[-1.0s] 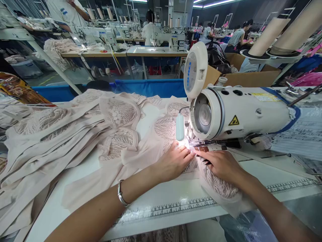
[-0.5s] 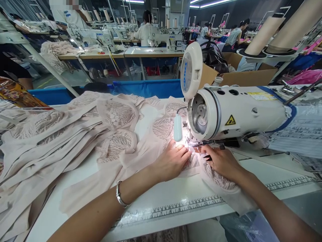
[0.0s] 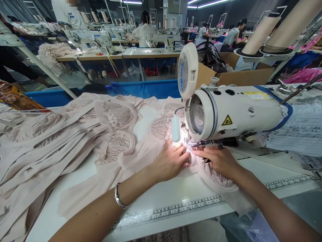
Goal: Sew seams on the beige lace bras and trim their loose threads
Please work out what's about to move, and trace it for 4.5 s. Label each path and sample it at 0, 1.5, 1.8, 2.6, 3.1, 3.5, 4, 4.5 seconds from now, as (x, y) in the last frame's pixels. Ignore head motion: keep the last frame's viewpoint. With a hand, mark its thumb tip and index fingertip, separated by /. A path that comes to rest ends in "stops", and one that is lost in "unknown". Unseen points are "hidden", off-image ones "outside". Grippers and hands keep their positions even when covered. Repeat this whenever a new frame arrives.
beige lace bra: (172, 110) (137, 121) (123, 122) (144, 185) outside outside outside outside
black and red thread snips: (207, 160) (185, 202) (150, 153) (178, 173) (202, 235) outside outside outside
left hand: (189, 161)/(189, 156) (117, 96)/(135, 100) (86, 96)/(109, 91) unknown
right hand: (213, 158)/(193, 153) (173, 199)/(174, 214) (150, 140)/(148, 153) (164, 168)/(163, 182) (189, 234)/outside outside outside outside

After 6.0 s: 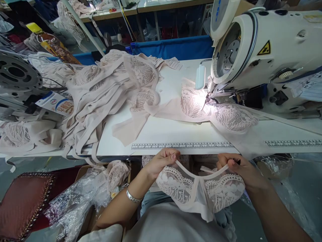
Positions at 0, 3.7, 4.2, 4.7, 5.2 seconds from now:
beige lace bra: (200, 190) (177, 165) stops
black and red thread snips: (236, 161) hidden (269, 115) (267, 121) (250, 117)
right hand: (228, 159)/(233, 171) (258, 93)/(256, 91) (270, 116)/(261, 111) (270, 120)/(260, 117) (245, 113)/(238, 111)

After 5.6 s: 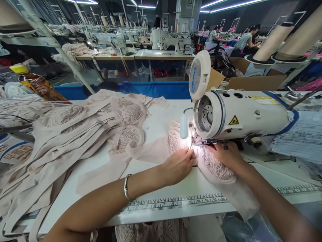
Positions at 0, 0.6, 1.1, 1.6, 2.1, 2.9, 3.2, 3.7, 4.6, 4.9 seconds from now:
beige lace bra: (197, 154) (196, 154) (195, 154) (193, 152) (193, 150) (193, 150) (193, 149) (195, 153) (189, 150) (188, 148)
black and red thread snips: (212, 147) (211, 155) (208, 157) (205, 158) (205, 157) (205, 158) (205, 154) (206, 157) stops
left hand: (190, 164)/(187, 165) (188, 158)/(191, 158) (184, 155)/(191, 153) (183, 150)/(190, 151) (181, 148)/(190, 152) (181, 147)/(190, 150) (185, 149)/(190, 150) (195, 164)/(194, 151) (183, 147)/(189, 149) (194, 160)/(197, 158)
right hand: (210, 144)/(209, 144) (214, 154)/(204, 147) (213, 155)/(195, 148) (210, 155)/(195, 148) (210, 154)/(195, 147) (209, 156)/(196, 149) (206, 154)/(202, 153) (213, 156)/(196, 148) (210, 156)/(196, 148) (210, 156)/(196, 149)

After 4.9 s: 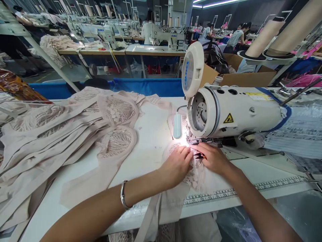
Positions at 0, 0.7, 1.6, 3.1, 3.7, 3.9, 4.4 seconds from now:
beige lace bra: (182, 147) (178, 142) (174, 138) (174, 133) (170, 130) (167, 128) (163, 121)
black and red thread snips: (199, 156) (202, 160) (201, 161) (200, 160) (203, 160) stops
left hand: (189, 159)/(192, 157) (187, 157)/(185, 158) (182, 151)/(182, 155) (187, 158)/(188, 159) (180, 152)/(187, 152) (180, 149)/(187, 150) (173, 141)/(175, 135)
right hand: (204, 155)/(190, 148) (208, 154)/(191, 153) (204, 154)/(188, 153) (201, 153)/(192, 154) (207, 156)/(192, 153) (209, 156)/(191, 150) (207, 157)/(195, 155)

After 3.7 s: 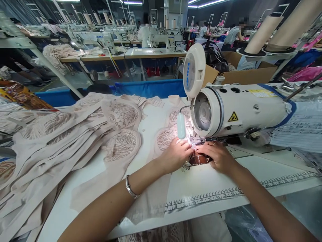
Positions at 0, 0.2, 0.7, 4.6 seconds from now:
beige lace bra: (174, 131) (172, 129) (168, 122) (171, 116)
left hand: (185, 152)/(192, 152) (185, 149)/(191, 149) (177, 141)/(178, 136) (146, 149)/(143, 133)

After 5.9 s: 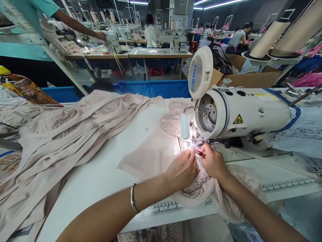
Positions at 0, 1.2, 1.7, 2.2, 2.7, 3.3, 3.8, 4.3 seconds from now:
beige lace bra: (209, 188) (209, 185) (207, 183) (203, 177) (202, 172) (199, 166) (198, 162) (197, 157)
black and red thread snips: (201, 153) (200, 157) (200, 155) (211, 166) (209, 164) (207, 159) (207, 156) (207, 155)
left hand: (199, 168)/(194, 155) (199, 166)/(195, 150) (190, 161)/(192, 161) (193, 166)/(191, 163) (197, 166)/(193, 164) (198, 166)/(194, 158) (198, 165)/(193, 155) (199, 168)/(193, 157)
right hand: (201, 152)/(200, 153) (203, 155)/(194, 149) (203, 154)/(194, 149) (206, 162)/(206, 164) (214, 164)/(198, 151) (210, 159)/(195, 148) (210, 156)/(194, 147) (212, 153)/(197, 148)

